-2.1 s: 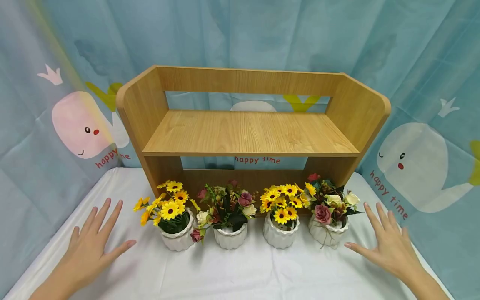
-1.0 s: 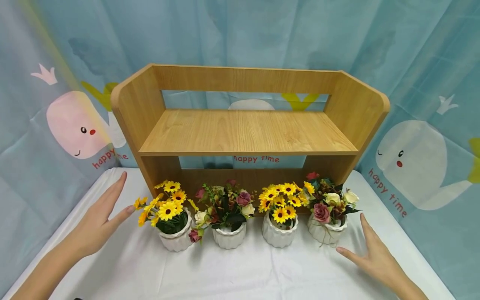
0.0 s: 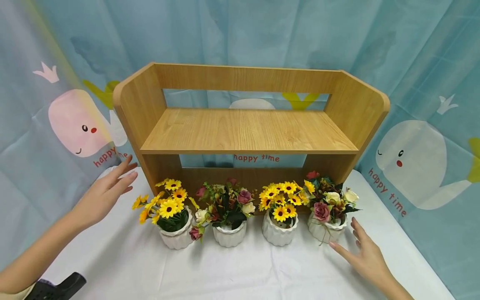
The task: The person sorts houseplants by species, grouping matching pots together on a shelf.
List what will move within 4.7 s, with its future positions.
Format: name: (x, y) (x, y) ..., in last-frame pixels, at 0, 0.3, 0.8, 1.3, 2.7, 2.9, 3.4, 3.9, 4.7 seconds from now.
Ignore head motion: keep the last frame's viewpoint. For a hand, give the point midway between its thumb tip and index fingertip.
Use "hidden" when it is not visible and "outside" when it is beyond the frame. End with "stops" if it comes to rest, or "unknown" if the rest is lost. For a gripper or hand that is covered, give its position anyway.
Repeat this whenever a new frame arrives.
white pot of mixed roses with twine bow: (328, 212) (328, 212) (328, 212) (328, 212) (328, 212) (328, 212) (332, 217) (338, 219) (359, 214)
left hand: (125, 164) (127, 155) (137, 153) (139, 157) (139, 154) stops
right hand: (340, 231) (336, 229) (332, 227) (330, 224) (331, 224) (331, 225) (336, 232) (342, 235) (365, 229)

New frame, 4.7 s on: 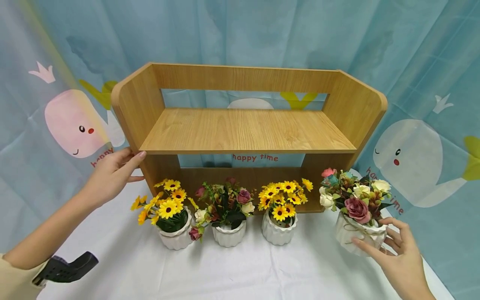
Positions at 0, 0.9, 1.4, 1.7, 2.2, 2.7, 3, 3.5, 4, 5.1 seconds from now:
white pot of mixed roses with twine bow: (358, 212) (368, 196) (370, 183) (374, 174) (388, 158) (381, 144) (374, 138) (358, 127) (339, 120) (316, 106)
right hand: (363, 227) (378, 215) (381, 205) (386, 196) (401, 180) (397, 168) (390, 161) (372, 147) (352, 138) (325, 121)

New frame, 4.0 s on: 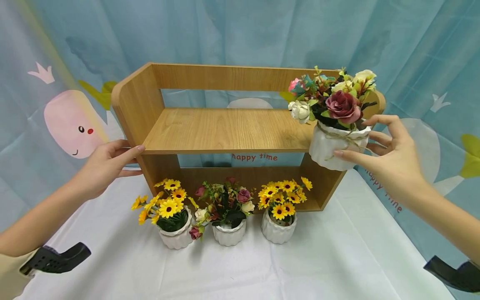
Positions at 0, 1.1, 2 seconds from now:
white pot of mixed roses with twine bow: (337, 119) (315, 106) (289, 101)
right hand: (350, 137) (324, 121) (295, 115)

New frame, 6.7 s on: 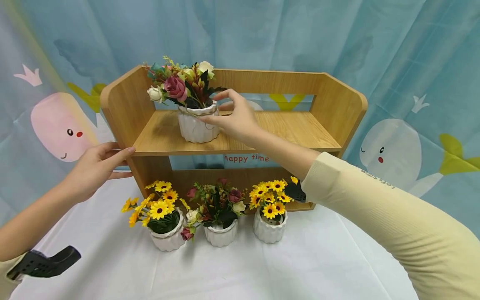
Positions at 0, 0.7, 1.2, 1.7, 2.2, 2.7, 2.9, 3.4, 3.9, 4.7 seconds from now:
right hand: (201, 107) (214, 120) (215, 137) (211, 150) (207, 162) (211, 173) (211, 179) (209, 191) (210, 203) (208, 224)

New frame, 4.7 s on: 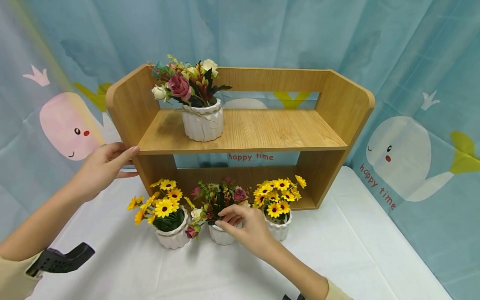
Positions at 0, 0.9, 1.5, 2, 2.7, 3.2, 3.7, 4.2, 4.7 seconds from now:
white pot of pink and cream roses: (223, 214) (223, 214) (222, 214) (217, 219) (214, 220) (215, 220) (215, 220) (217, 218) (218, 217)
right hand: (212, 222) (220, 234) (216, 236) (217, 239) (216, 239) (215, 239) (216, 242) (217, 237) (220, 236)

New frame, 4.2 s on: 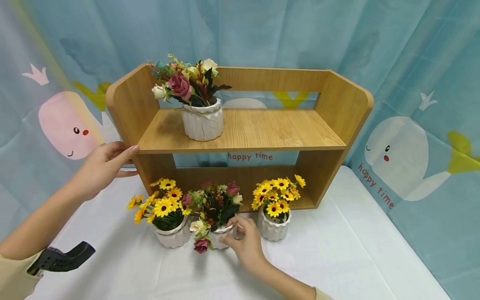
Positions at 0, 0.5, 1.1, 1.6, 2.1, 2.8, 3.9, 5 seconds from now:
white pot of pink and cream roses: (217, 217) (218, 216) (224, 209) (235, 205) (246, 192) (259, 174) (279, 122) (287, 94)
right hand: (217, 237) (219, 236) (230, 230) (245, 225) (258, 215) (276, 195) (297, 142) (293, 108)

